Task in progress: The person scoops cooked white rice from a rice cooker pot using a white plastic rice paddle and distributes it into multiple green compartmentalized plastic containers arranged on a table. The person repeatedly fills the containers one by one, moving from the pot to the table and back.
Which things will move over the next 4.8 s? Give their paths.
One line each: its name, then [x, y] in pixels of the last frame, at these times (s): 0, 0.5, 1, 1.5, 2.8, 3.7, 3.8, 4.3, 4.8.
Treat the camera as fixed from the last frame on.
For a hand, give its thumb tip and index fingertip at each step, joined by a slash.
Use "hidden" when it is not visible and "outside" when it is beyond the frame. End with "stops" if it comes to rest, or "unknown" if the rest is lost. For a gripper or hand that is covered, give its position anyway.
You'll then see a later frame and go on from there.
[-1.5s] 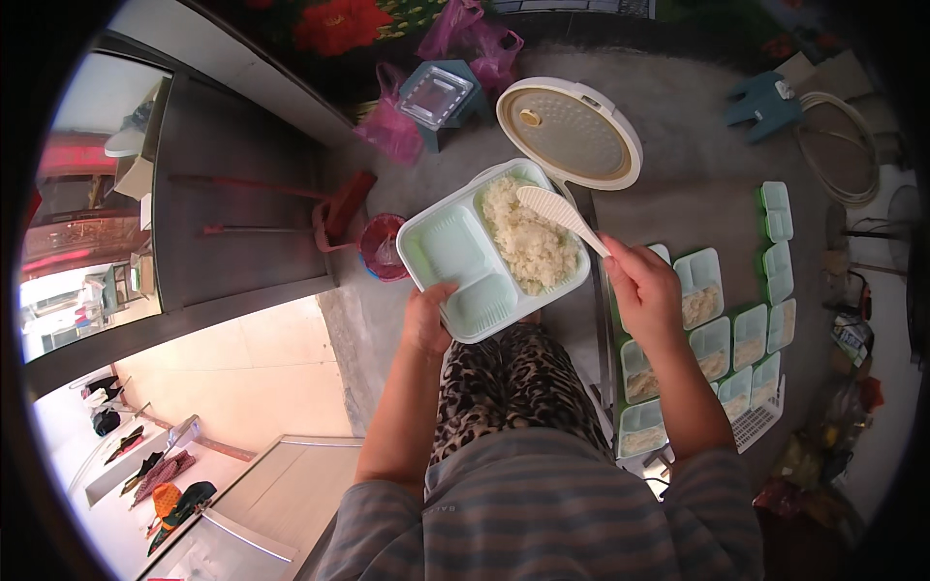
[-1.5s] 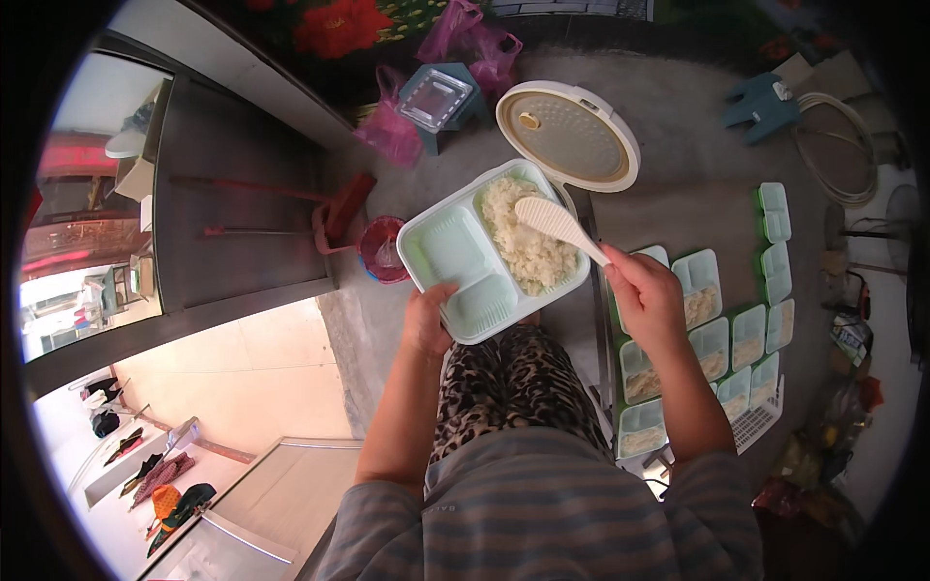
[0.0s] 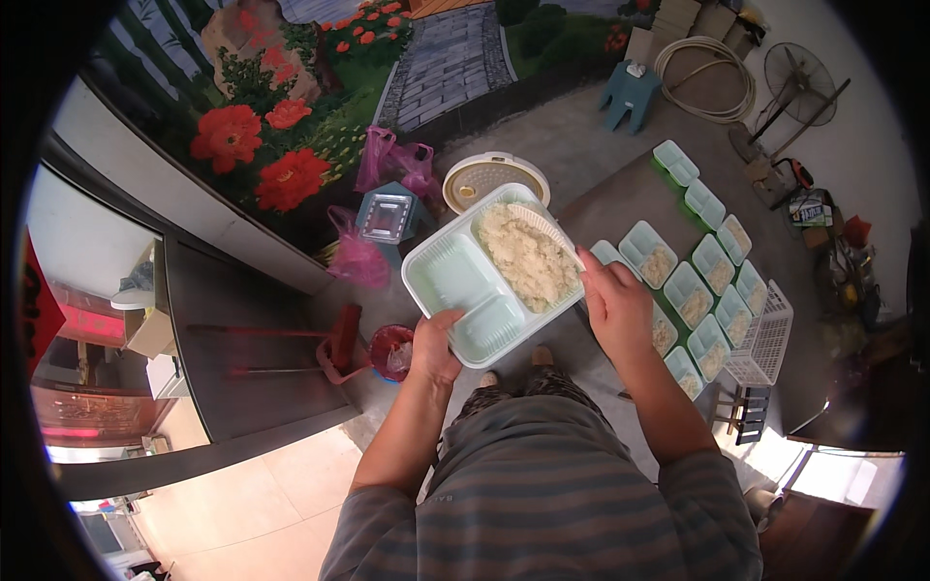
white plastic rice paddle: [552, 235] [525, 249] [553, 244] [673, 240] [688, 288] [724, 271] [722, 264] [589, 260] [509, 247]
green compartment meal container: [494, 275] [472, 269] [476, 260] [590, 227] [658, 235] [675, 227] stops
green compartment meal container: [705, 203] [705, 203] [705, 203] [705, 203] [705, 203] [704, 225] [704, 229] [564, 280] [502, 356]
left hand: [458, 313]/[462, 296] [432, 303]/[437, 289] [451, 285]/[460, 271] [579, 222]/[581, 222] [663, 207]/[659, 196] [682, 227]/[676, 221] [675, 238]/[670, 229] [508, 293]/[498, 289] [468, 357]/[467, 348]
right hand: [581, 282]/[579, 255] [571, 283]/[567, 265] [593, 291]/[592, 270] [681, 271]/[668, 268] [694, 302]/[688, 298] [717, 284]/[715, 282] [715, 278]/[713, 276] [596, 291]/[597, 289] [527, 254]/[527, 253]

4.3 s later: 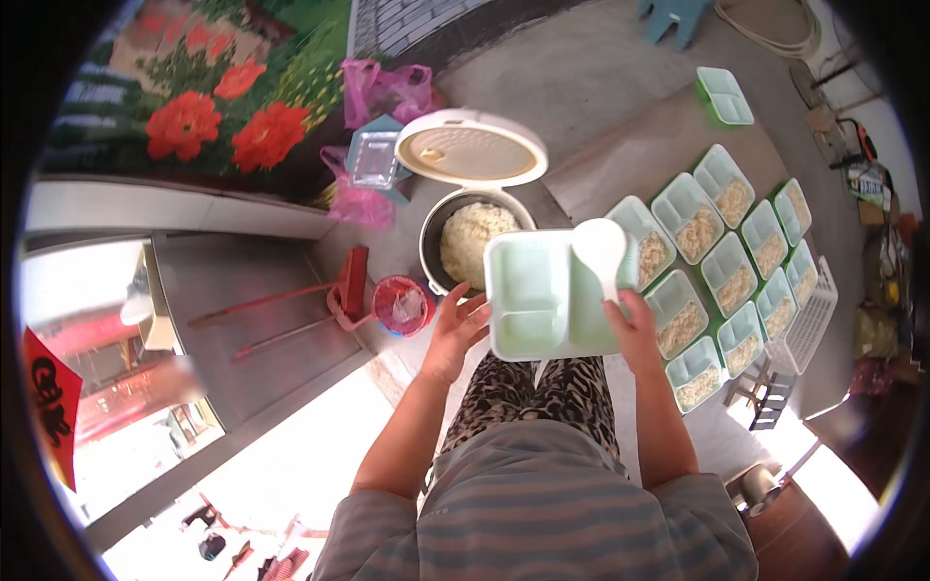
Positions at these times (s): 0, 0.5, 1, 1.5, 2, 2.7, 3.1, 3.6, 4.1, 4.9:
white plastic rice paddle: [603, 257] [504, 215] [503, 262] [487, 269] [484, 263] [479, 251] [462, 265] [462, 291] [469, 232] [471, 231]
green compartment meal container: [561, 293] [487, 360] [511, 323] [511, 325] [486, 344] [454, 309] [451, 298] [439, 299] [438, 329] [452, 346]
left hand: [485, 309]/[477, 292] [453, 354]/[454, 341] [479, 326]/[479, 314] [478, 329]/[469, 309] [452, 353]/[455, 347] [439, 336]/[437, 327] [439, 329]/[434, 319] [430, 332]/[424, 322] [423, 357]/[417, 345] [431, 363]/[428, 347]
right hand: [606, 305]/[609, 297] [526, 228]/[527, 224] [513, 261]/[520, 262] [491, 265]/[496, 264] [489, 257]/[487, 258] [503, 255]/[488, 242] [511, 275]/[482, 264] [506, 288]/[478, 278] [494, 254]/[486, 235] [502, 247]/[491, 234]

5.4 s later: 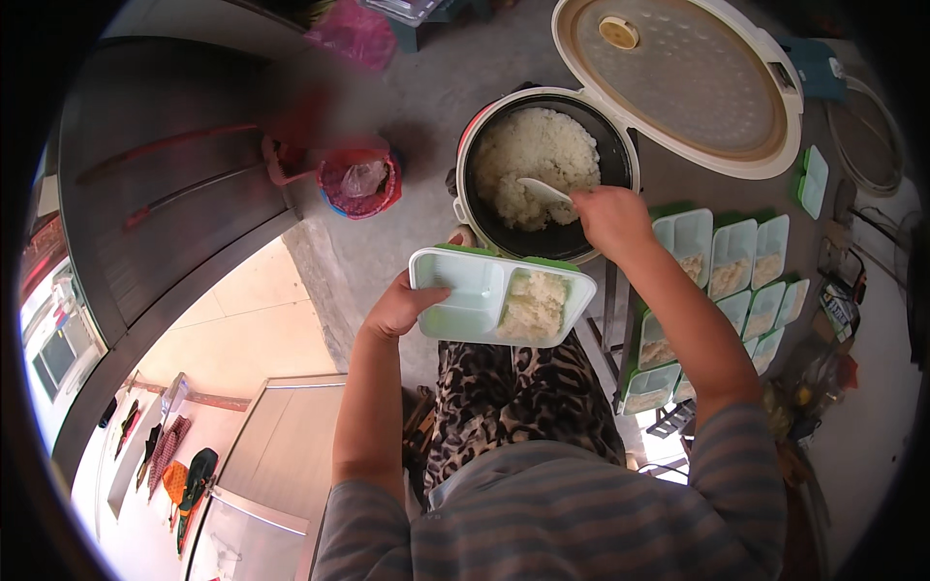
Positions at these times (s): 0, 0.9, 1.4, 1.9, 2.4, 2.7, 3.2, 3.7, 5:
white plastic rice paddle: [549, 193] [557, 172] [617, 228] [671, 261] [651, 338] [680, 390] [708, 501] [641, 292] [544, 244]
green compartment meal container: [501, 296] [493, 302] [495, 247] [527, 257] [542, 302] [536, 321] [533, 343] [494, 274] [489, 251]
left hand: [448, 291]/[455, 256] [442, 312]/[447, 279] [453, 297]/[452, 251] [472, 322]/[471, 262] [465, 366]/[472, 297] [446, 381]/[460, 314] [439, 413]/[449, 335] [441, 315]/[449, 270] [448, 268]/[446, 249]
right hand: [582, 209]/[581, 206] [591, 184]/[589, 180] [643, 270]/[646, 242] [677, 352]/[698, 317] [695, 407]/[696, 379] [721, 441]/[725, 424] [742, 511]/[757, 507] [663, 359]/[670, 324] [586, 267]/[579, 263]

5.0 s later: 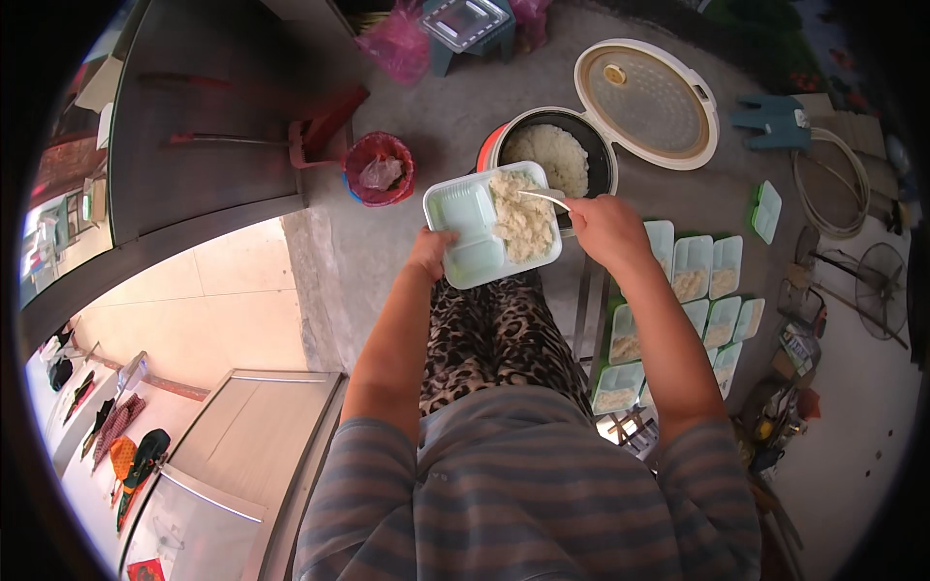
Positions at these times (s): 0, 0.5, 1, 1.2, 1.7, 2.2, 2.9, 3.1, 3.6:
white plastic rice paddle: [546, 198] [529, 186] [545, 186] [533, 185] [543, 202] [530, 199] [544, 191] stops
right hand: [576, 214]/[570, 215] [559, 202]/[555, 197] [575, 206]/[571, 203] [561, 200]/[559, 200] [576, 228]/[570, 218] [558, 218]/[557, 210] [573, 214]/[567, 204] [584, 208]/[576, 201] [574, 218]/[563, 215]

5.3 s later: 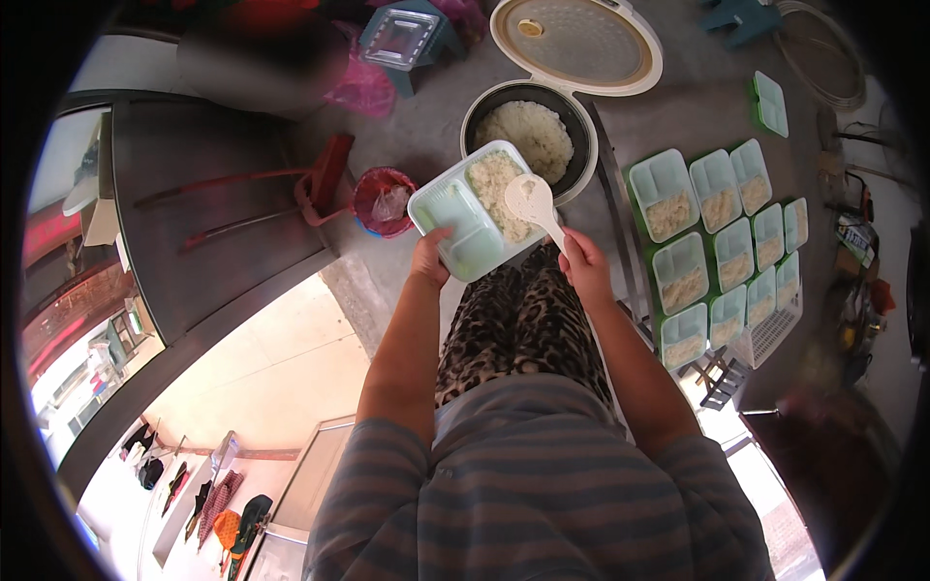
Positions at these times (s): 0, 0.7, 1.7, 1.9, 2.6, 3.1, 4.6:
white plastic rice paddle: [536, 206] [624, 228] [753, 248] [746, 245] [745, 234] [766, 208] [509, 134]
green compartment meal container: [480, 211] [532, 204] [782, 159] stops
green compartment meal container: [770, 105] [770, 105] [770, 105] [770, 105] [748, 77] [708, 155] [510, 209]
left hand: [450, 230]/[453, 220] [483, 230]/[487, 204] [763, 133]/[756, 129] [765, 134]/[759, 130] [729, 89]/[727, 81] [672, 114]/[678, 104] [468, 201]/[473, 189]
right hand: [564, 241]/[554, 236] [648, 271]/[634, 257] [755, 276]/[749, 262] [751, 273]/[744, 259] [750, 263]/[743, 250] [765, 249]/[763, 249] [527, 140]/[536, 146]

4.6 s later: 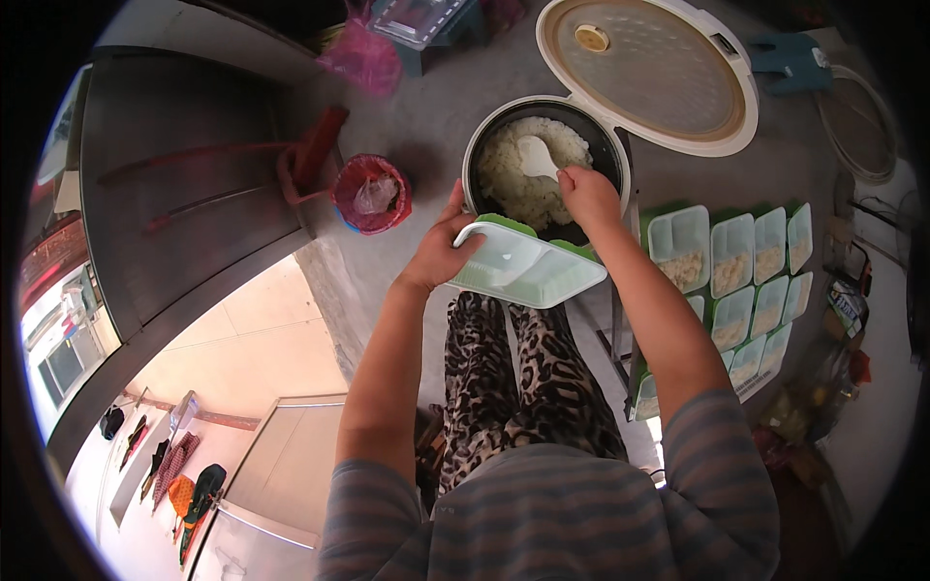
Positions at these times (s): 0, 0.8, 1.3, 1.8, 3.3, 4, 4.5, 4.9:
white plastic rice paddle: [541, 160] [548, 168] [538, 195] [531, 187] [512, 217] [531, 201] [543, 177] [523, 187]
green compartment meal container: [529, 263] [528, 267] [529, 279] [521, 284] [520, 283] [511, 289] stops
left hand: [480, 239]/[487, 223] [487, 245]/[493, 228] [494, 258]/[506, 239] [494, 263]/[504, 243] [493, 260]/[507, 242] [483, 261]/[507, 248] stops
right hand: [561, 173]/[568, 181] [571, 180]/[574, 189] [563, 204]/[569, 206] [555, 198]/[561, 204] [546, 237]/[547, 237] [560, 208]/[555, 207] [571, 197]/[569, 195] [562, 210]/[560, 203]

